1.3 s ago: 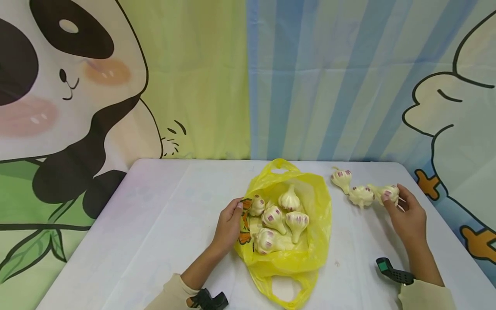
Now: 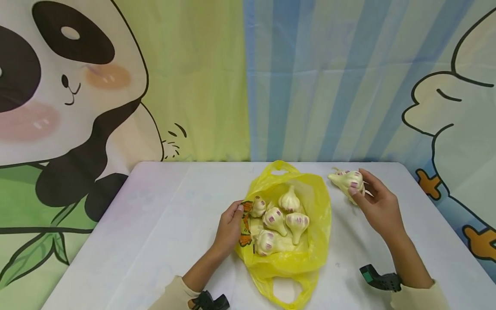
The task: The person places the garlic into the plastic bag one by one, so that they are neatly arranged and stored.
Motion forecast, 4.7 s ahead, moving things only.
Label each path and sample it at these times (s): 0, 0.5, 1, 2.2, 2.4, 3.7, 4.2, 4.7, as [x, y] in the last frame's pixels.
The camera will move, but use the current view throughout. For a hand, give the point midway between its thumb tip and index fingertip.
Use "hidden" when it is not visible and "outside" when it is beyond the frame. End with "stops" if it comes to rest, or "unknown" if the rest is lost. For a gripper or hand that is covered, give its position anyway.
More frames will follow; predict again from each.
white garlic bulb with purple marks: [352, 183] [330, 187] [308, 189] [280, 193] [277, 189] [273, 193] stops
right hand: [354, 180] [333, 186] [308, 189] [278, 189] [275, 187] [278, 191] [289, 180] [306, 175]

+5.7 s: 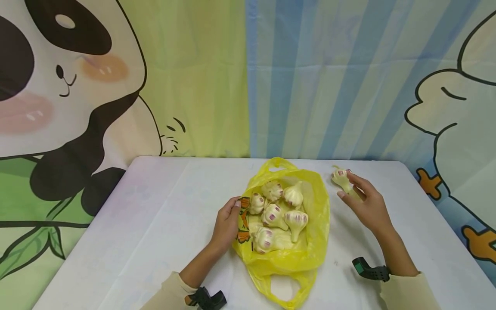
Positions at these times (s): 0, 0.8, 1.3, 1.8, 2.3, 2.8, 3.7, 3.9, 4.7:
white garlic bulb with purple marks: [362, 196] [362, 196] [360, 196] [362, 194] [362, 187] [352, 183] [323, 193] [315, 195] [282, 194]
right hand: [342, 183] [364, 185] [360, 192] [363, 190] [363, 184] [351, 182] [322, 192] [315, 196] [280, 194]

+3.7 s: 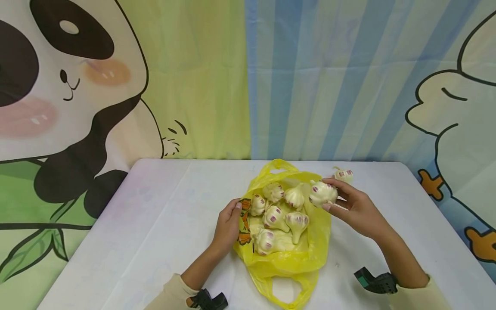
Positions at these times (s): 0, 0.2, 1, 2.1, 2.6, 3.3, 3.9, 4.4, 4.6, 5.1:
white garlic bulb with purple marks: [323, 194] [316, 196] [283, 196] [272, 199] [273, 206] stops
right hand: [322, 194] [315, 197] [281, 195] [267, 197] [265, 206] [269, 199] [286, 188] [315, 178] [327, 175] [341, 172]

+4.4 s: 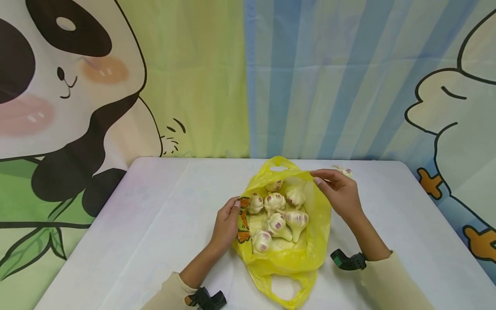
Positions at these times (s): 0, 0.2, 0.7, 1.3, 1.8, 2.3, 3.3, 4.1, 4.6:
white garlic bulb with purple marks: [345, 173] [345, 173] [345, 173] [345, 173] [343, 177] [342, 176] [343, 174] [330, 170] [323, 164]
right hand: [315, 177] [327, 174] [341, 170] [346, 172] [347, 171] [346, 170] [346, 170] [333, 166] [326, 163]

